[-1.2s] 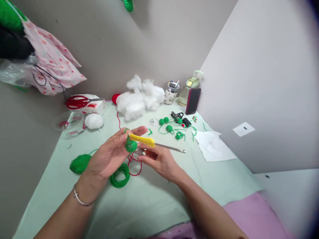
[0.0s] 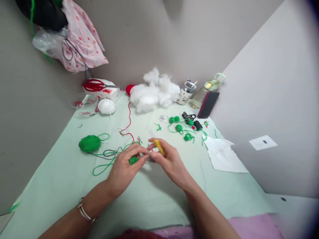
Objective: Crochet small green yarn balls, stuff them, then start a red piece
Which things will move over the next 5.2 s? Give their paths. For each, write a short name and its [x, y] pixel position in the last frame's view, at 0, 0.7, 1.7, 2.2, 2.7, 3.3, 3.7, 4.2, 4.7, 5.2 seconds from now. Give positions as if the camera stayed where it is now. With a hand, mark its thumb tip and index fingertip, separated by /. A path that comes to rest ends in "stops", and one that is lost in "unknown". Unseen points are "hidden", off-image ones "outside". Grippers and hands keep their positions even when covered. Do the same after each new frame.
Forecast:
yellow-handled crochet hook: [159, 146] [172, 136] [168, 133] [193, 109] [156, 153] [148, 159] [153, 160] [174, 141] [149, 154] [176, 136]
small green crocheted ball: [133, 160] [136, 156] [137, 143] [170, 103] [182, 120] stops
coil of green yarn: [126, 168] [126, 168] [126, 168] [126, 168] [126, 168] [121, 157] [86, 130] stops
red yarn crochet piece: [132, 138] [132, 138] [132, 138] [132, 138] [132, 138] [137, 158] [137, 152] [145, 148] [141, 146] [132, 140]
left hand: [147, 154]/[149, 156] [144, 147]/[146, 153] [138, 141]/[141, 145] [133, 139]/[137, 139] [134, 154]/[129, 155] [131, 150]/[127, 153] [124, 136]/[123, 132] [146, 149]/[153, 155] [142, 147]/[148, 146] [117, 133]/[119, 130]
right hand: [152, 149]/[149, 145] [159, 141]/[156, 146] [159, 137]/[154, 140] [188, 109]/[185, 107] [151, 158]/[152, 158] [147, 165]/[142, 158] [150, 164]/[148, 168] [165, 138]/[164, 144] [137, 157]/[139, 161] [167, 138]/[170, 145]

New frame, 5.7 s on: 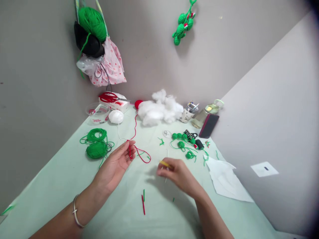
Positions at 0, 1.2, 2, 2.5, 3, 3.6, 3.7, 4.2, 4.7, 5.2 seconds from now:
yellow-handled crochet hook: [165, 164] [159, 156] [142, 153] [190, 143] [178, 149] [165, 155] [182, 147] [157, 176] [144, 184] [170, 167]
red yarn crochet piece: [138, 152] [138, 157] [136, 156] [133, 149] [137, 155] [140, 157] [141, 157] [143, 165] [143, 167] [155, 160]
left hand: [128, 144]/[131, 141] [133, 148]/[137, 147] [129, 145]/[133, 144] [119, 139]/[123, 137] [135, 151]/[140, 150] [139, 155]/[143, 155] [139, 155]/[144, 155] [144, 158]/[150, 159] [148, 161]/[151, 162] [149, 159]/[150, 161]
right hand: [155, 169]/[160, 173] [158, 156]/[156, 157] [145, 153]/[141, 155] [183, 143]/[183, 147] unknown

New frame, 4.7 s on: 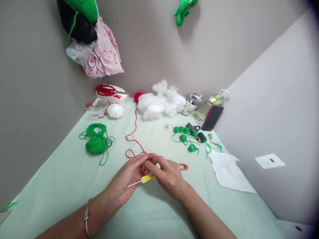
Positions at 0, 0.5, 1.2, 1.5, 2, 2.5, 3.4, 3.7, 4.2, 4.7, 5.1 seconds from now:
yellow-handled crochet hook: [147, 179] [173, 162] [160, 160] [167, 153] [170, 152] [188, 174] [183, 155] [177, 155] [177, 160] [176, 168] [177, 162]
red yarn crochet piece: [145, 164] [156, 155] [149, 162] [154, 157] [153, 157] [152, 156] [156, 163] [156, 163] [157, 163] [158, 164] [159, 162]
left hand: [150, 155]/[153, 157] [151, 154]/[152, 155] [151, 157]/[153, 157] [151, 156]/[155, 156] [152, 158]/[152, 161] [151, 155]/[149, 160] [155, 160]/[153, 165] [155, 159]/[155, 165] [158, 162]/[157, 166] [158, 164]/[157, 170] [159, 164]/[157, 169]
right hand: [155, 165]/[145, 163] [155, 160]/[154, 161] [147, 169]/[149, 171] [154, 158]/[154, 160] [163, 151]/[155, 160] [169, 164]/[161, 166] [170, 152]/[164, 162] [169, 153]/[164, 159] [165, 159]/[159, 158] [160, 165]/[157, 162] [160, 159]/[162, 158]

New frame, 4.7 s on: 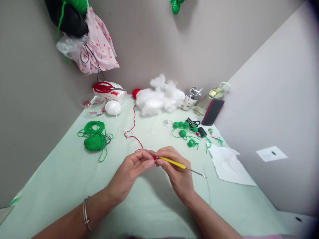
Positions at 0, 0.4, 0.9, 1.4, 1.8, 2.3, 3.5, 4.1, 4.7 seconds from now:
yellow-handled crochet hook: [173, 163] [174, 157] [179, 153] [191, 144] [188, 148] [187, 154] [187, 154] [183, 161] [182, 149]
red yarn crochet piece: [156, 159] [157, 157] [162, 155] [170, 147] [166, 147] [163, 145] [155, 146] [158, 148] [159, 148]
left hand: [155, 159]/[154, 164] [157, 158]/[155, 164] [148, 143]/[149, 151] [152, 130]/[144, 142] [144, 110]/[150, 132] [164, 142]/[169, 139] [159, 143]/[157, 134] [160, 145]/[158, 136] [162, 148]/[160, 135]
right hand: [157, 159]/[154, 157] [157, 154]/[159, 153] [162, 152]/[165, 150] [170, 144]/[174, 143] [166, 147]/[169, 148] [167, 146]/[166, 146] [169, 149]/[162, 144] [166, 152]/[160, 144] [166, 147]/[161, 145]

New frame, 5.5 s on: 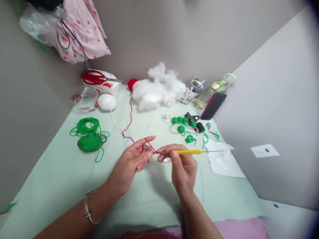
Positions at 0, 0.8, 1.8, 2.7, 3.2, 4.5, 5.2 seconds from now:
yellow-handled crochet hook: [188, 152] [183, 157] [188, 149] [186, 158] [160, 183] [180, 157] [179, 173]
right hand: [171, 152]/[163, 152] [164, 152]/[158, 151] [175, 147]/[168, 149] [166, 153]/[161, 151] [160, 163]/[148, 158] [163, 153]/[158, 151] [162, 155]/[156, 152]

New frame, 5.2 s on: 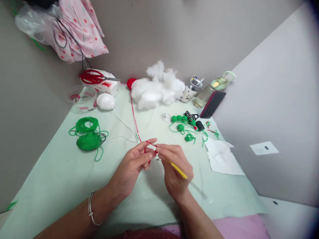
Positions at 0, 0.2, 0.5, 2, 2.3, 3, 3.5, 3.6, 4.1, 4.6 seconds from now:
yellow-handled crochet hook: [178, 171] [185, 146] [159, 178] [164, 177] [187, 147] [177, 173] [178, 154] [179, 155] [185, 152] [165, 175]
left hand: [158, 151]/[157, 139] [155, 149]/[156, 138] [154, 149]/[153, 136] [157, 150]/[155, 137] [152, 147]/[153, 136] [154, 149]/[154, 136] [157, 152]/[158, 141] [157, 152]/[158, 141] [152, 147]/[154, 141] [157, 151]/[159, 142]
right hand: [162, 154]/[155, 150] [171, 147]/[163, 148] [157, 160]/[147, 155] [158, 156]/[151, 153] [172, 146]/[165, 147] [160, 158]/[151, 153] [163, 149]/[157, 150] [161, 150]/[155, 150] [170, 147]/[165, 147] [159, 156]/[151, 151]

